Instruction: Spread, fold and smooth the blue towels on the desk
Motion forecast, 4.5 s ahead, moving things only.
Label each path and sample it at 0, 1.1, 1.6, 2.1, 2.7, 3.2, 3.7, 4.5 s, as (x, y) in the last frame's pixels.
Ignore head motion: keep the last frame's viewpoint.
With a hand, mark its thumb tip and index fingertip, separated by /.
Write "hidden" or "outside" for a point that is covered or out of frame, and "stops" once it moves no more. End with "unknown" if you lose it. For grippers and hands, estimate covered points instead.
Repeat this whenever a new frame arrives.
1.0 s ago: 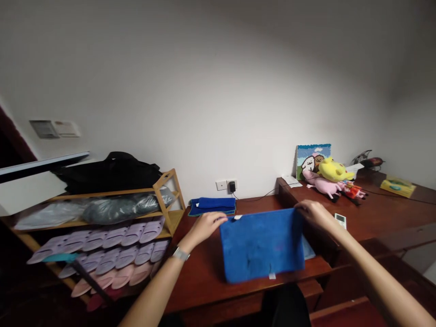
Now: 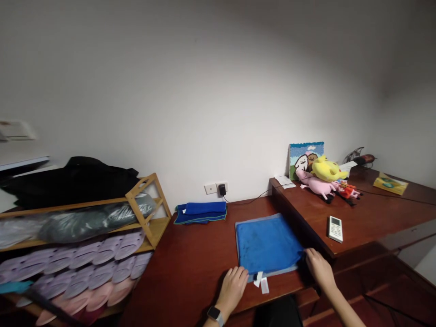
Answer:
small square blue towel: (268, 244) (265, 202) (268, 242) (269, 236) (268, 246) (269, 248) (265, 228) (262, 213)
left hand: (245, 274)/(248, 274) (236, 198)/(236, 199) (245, 271)/(248, 274) (244, 265)/(249, 262) (253, 264)/(255, 256) (234, 268)/(235, 255) (169, 272)/(169, 262) (170, 272)/(169, 262)

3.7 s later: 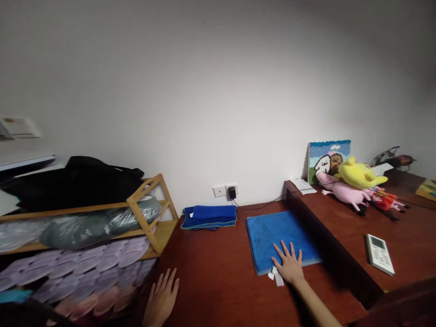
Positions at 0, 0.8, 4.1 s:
small square blue towel: (281, 239) (276, 220) hidden
left hand: (174, 285)/(174, 272) (175, 285)/(175, 273) (176, 301)/(177, 287)
right hand: (273, 258)/(274, 244) (270, 232)/(272, 225) unknown

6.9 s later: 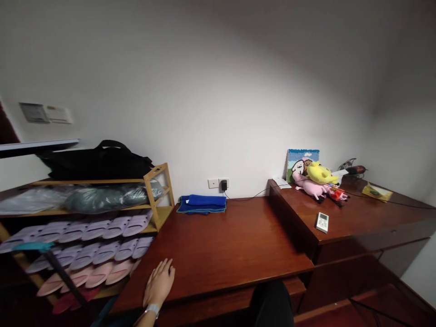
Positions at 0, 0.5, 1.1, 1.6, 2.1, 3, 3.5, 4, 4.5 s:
long royal blue towel: hidden hidden (231, 216) (203, 207) (200, 209) (201, 256) (197, 254) (197, 252) (201, 256)
folded royal blue towel: hidden hidden (211, 230) (200, 205) stops
left hand: (169, 268)/(170, 259) (170, 269)/(171, 260) (163, 266)/(167, 258) (162, 271)/(166, 260) (162, 273)/(167, 261) (162, 265)/(167, 258) (198, 282)/(206, 265) (204, 264)/(206, 266) (212, 246)/(213, 249)

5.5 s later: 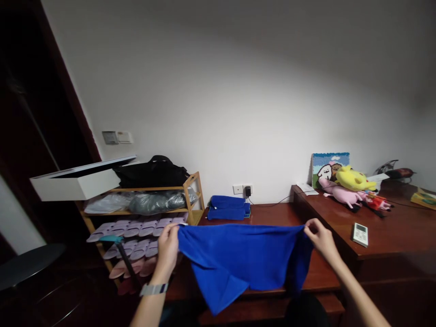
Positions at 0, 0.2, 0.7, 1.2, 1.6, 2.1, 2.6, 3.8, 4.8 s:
long royal blue towel: (242, 257) (243, 250) (252, 262) (245, 219) (253, 258) (256, 262) stops
left hand: (178, 226)/(180, 226) (164, 226)/(164, 226) (188, 223)/(185, 226) (177, 229)/(177, 227) (190, 283)/(193, 282) (184, 288)/(186, 293) (201, 256)/(206, 253) unknown
right hand: (305, 227)/(307, 229) (327, 224)/(328, 223) (324, 226)/(323, 227) (322, 218)/(318, 215) (320, 272)/(317, 273) (327, 282)/(325, 283) (288, 251)/(286, 246) (286, 239)/(287, 232) (310, 252)/(312, 247)

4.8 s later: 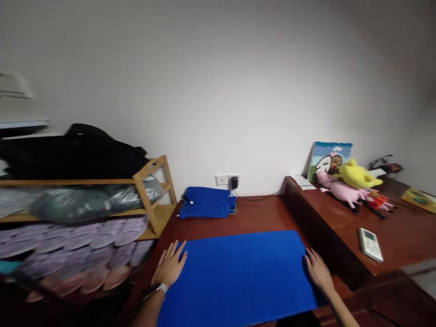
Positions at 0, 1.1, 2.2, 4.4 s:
right hand: (304, 257)/(304, 248) (307, 257)/(307, 248) (307, 257)/(306, 248) (397, 281)/(373, 269)

